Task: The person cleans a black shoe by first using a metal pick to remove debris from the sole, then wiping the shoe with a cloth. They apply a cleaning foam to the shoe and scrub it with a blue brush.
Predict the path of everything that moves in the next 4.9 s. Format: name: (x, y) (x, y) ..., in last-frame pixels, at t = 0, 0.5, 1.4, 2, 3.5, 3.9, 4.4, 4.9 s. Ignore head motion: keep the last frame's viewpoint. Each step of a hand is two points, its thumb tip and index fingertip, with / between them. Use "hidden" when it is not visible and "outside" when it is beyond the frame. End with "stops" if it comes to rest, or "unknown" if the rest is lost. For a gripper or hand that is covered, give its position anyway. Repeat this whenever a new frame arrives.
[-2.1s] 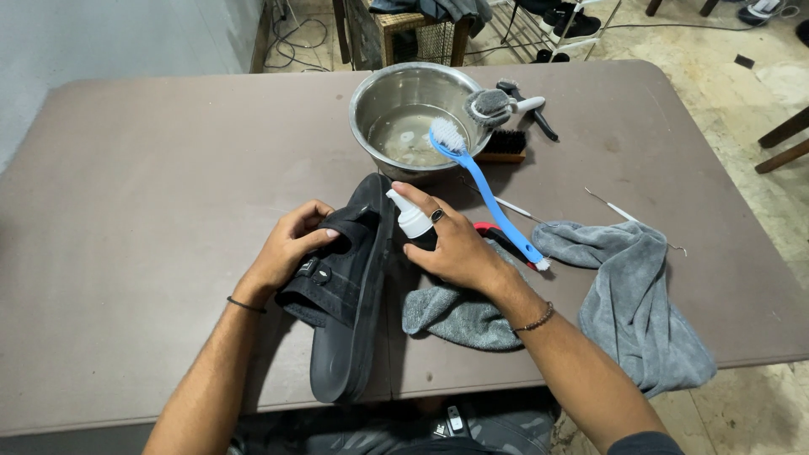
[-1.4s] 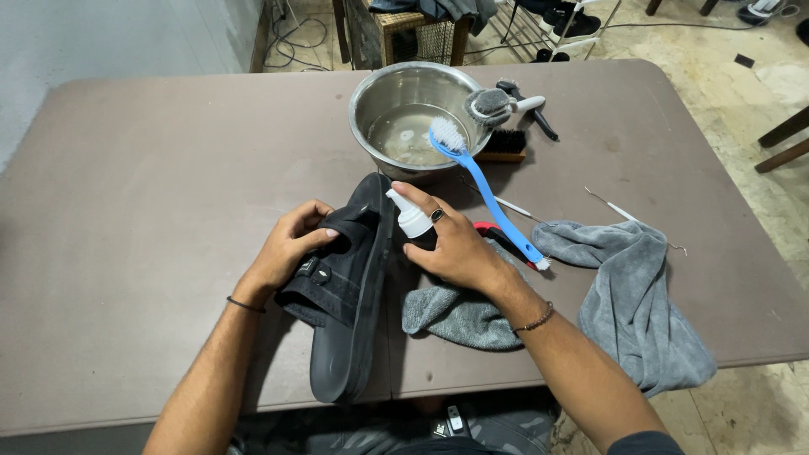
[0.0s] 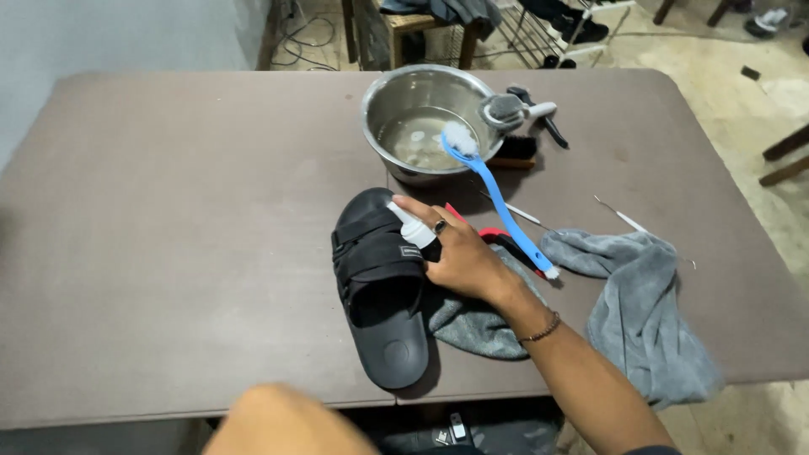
black slide sandal: (382, 286) (382, 286) (383, 287) (382, 286) (334, 286) (333, 288) (333, 285) (331, 270)
black foam bottle with white pump: (422, 238) (422, 236) (421, 234) (422, 235) (413, 236) (418, 230) (408, 247) (392, 274)
right hand: (409, 259)/(391, 189) (412, 261)/(386, 191) (406, 257)/(394, 190) (404, 255)/(393, 188) (398, 254)/(388, 198) (404, 249)/(400, 196) (396, 266)/(384, 218) (381, 286)/(359, 250)

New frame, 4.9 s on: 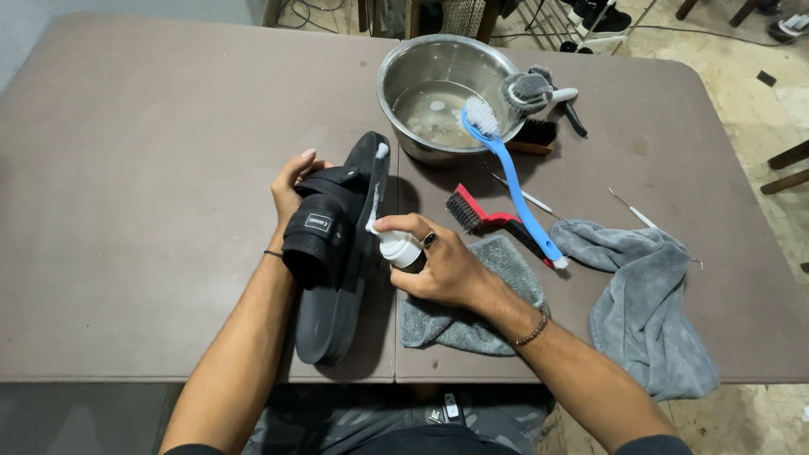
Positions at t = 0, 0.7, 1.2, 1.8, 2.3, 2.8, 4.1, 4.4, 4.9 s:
black slide sandal: (338, 245) (332, 229) (321, 214) (309, 210) (311, 210) (322, 209) (368, 254) (355, 247) (316, 225)
black foam bottle with white pump: (406, 254) (395, 266) (389, 282) (377, 308) (377, 312) (418, 246) (443, 210) stops
left hand: (312, 153)/(337, 170) (297, 143)/(313, 156) (271, 135)/(297, 149) (264, 130)/(295, 143) (263, 133)/(274, 145) (266, 133)/(269, 154) (374, 201)/(372, 172) (347, 188)/(344, 162) (307, 166)/(312, 165)
right hand: (392, 266)/(375, 226) (388, 281)/(364, 242) (386, 299)/(360, 266) (375, 325)/(345, 306) (368, 331)/(343, 314) (393, 262)/(405, 217) (426, 207)/(456, 159) (432, 203)/(464, 155) (437, 201)/(469, 150)

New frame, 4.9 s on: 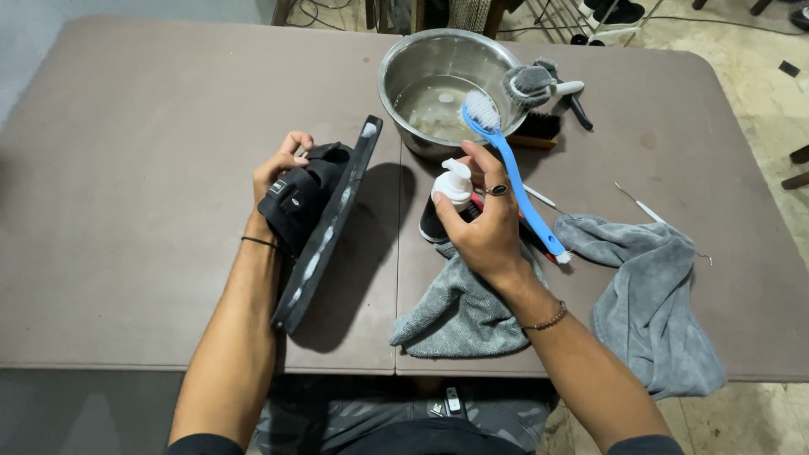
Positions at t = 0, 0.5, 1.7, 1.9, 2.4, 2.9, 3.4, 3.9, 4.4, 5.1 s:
black slide sandal: (317, 221) (315, 221) (340, 228) (348, 229) (344, 228) (344, 228) (347, 231) (360, 244) (359, 245) (366, 246)
black foam bottle with white pump: (446, 203) (445, 203) (401, 239) (396, 243) (406, 230) (405, 229) (414, 216) (430, 203) (439, 211) (436, 210)
left hand: (308, 163)/(312, 161) (313, 146)/(331, 157) (331, 147)/(334, 166) (338, 149)/(341, 170) (335, 148)/(339, 169) (337, 146)/(344, 168) (344, 151)/(349, 170) (368, 163)/(365, 180) (367, 164)/(364, 179) (377, 172)/(369, 182)
right hand: (435, 196)/(466, 144) (423, 211)/(448, 145) (389, 247)/(372, 205) (389, 251)/(367, 214) (399, 242)/(381, 200) (394, 245)/(377, 204) (390, 235)/(397, 181) (411, 208)/(407, 172) (419, 217)/(410, 174) (421, 216)/(412, 177)

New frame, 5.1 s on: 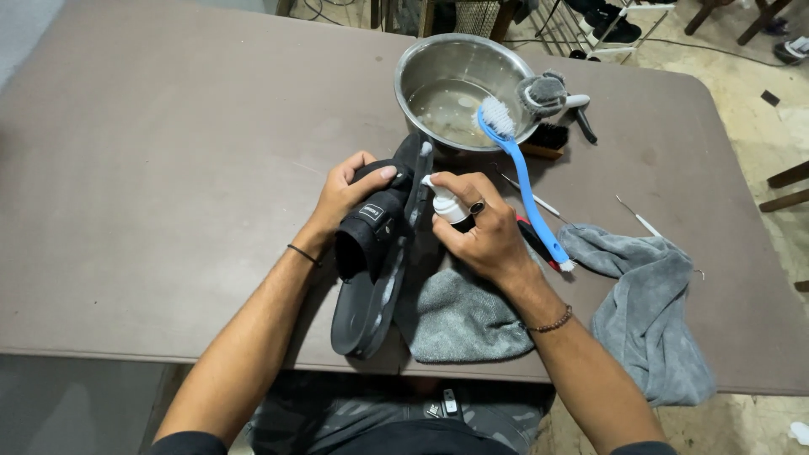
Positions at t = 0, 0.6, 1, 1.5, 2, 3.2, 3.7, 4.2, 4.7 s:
black foam bottle with white pump: (454, 211) (455, 216) (470, 218) (489, 196) (626, 152) (604, 157) stops
blue long-handled brush: (525, 182) (525, 182) (525, 182) (525, 182) (525, 182) (525, 182) (528, 182) (531, 182) (547, 148)
right hand: (436, 216)/(432, 177) (434, 228)/(428, 188) (448, 235)/(435, 190) (460, 212)/(478, 158) (604, 141)/(666, 113) (611, 144)/(652, 119) (523, 164)/(536, 156) (516, 188)/(520, 187) (541, 179)/(549, 157)

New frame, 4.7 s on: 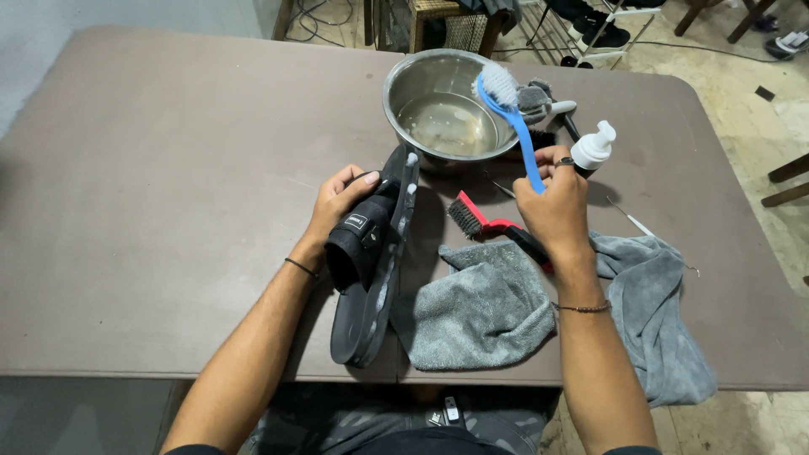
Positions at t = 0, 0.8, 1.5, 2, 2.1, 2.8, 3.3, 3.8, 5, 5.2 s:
blue long-handled brush: (528, 154) (489, 151) (475, 165) (481, 162) (480, 160) (498, 153) (469, 178) (470, 174) (467, 175) (464, 179)
right hand: (525, 184)/(533, 162) (502, 170)/(499, 153) (488, 179)/(467, 177) (507, 174)/(474, 163) (499, 182)/(477, 162) (481, 196)/(495, 173) (481, 191)/(458, 184) (460, 208)/(451, 191) stops

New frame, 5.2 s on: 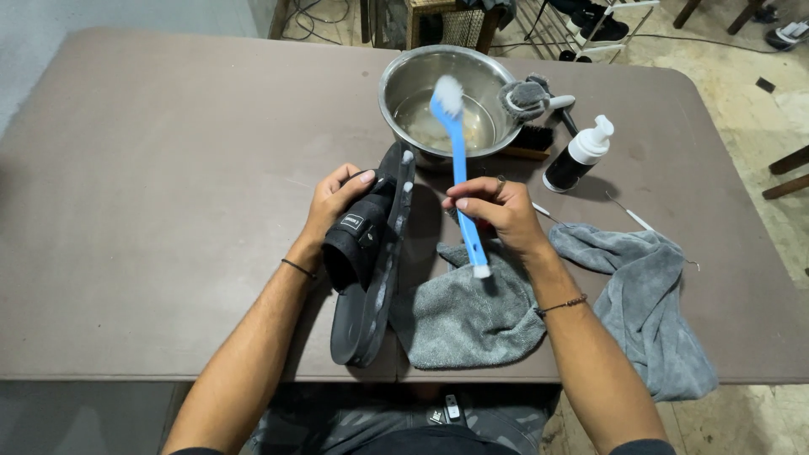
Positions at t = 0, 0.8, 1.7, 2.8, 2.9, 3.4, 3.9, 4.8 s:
black slide sandal: (367, 253) (367, 252) (366, 253) (365, 253) (366, 253) (364, 252) (360, 250) (338, 273)
blue long-handled brush: (460, 176) (461, 170) (455, 177) (483, 152) (492, 155) (517, 151) (479, 177) (477, 191)
left hand: (374, 174)/(369, 189) (373, 175)/(369, 189) (373, 175)/(369, 189) (372, 174)/(366, 188) (372, 174)/(366, 188) (371, 174)/(365, 188) (365, 172)/(362, 189) (371, 183)/(387, 201)
right hand: (456, 203)/(448, 190) (452, 205)/(446, 188) (452, 202)/(448, 187) (482, 191)/(482, 164) (488, 192)/(490, 167) (518, 159)/(514, 151) (478, 182)/(469, 170) (472, 183)/(461, 180)

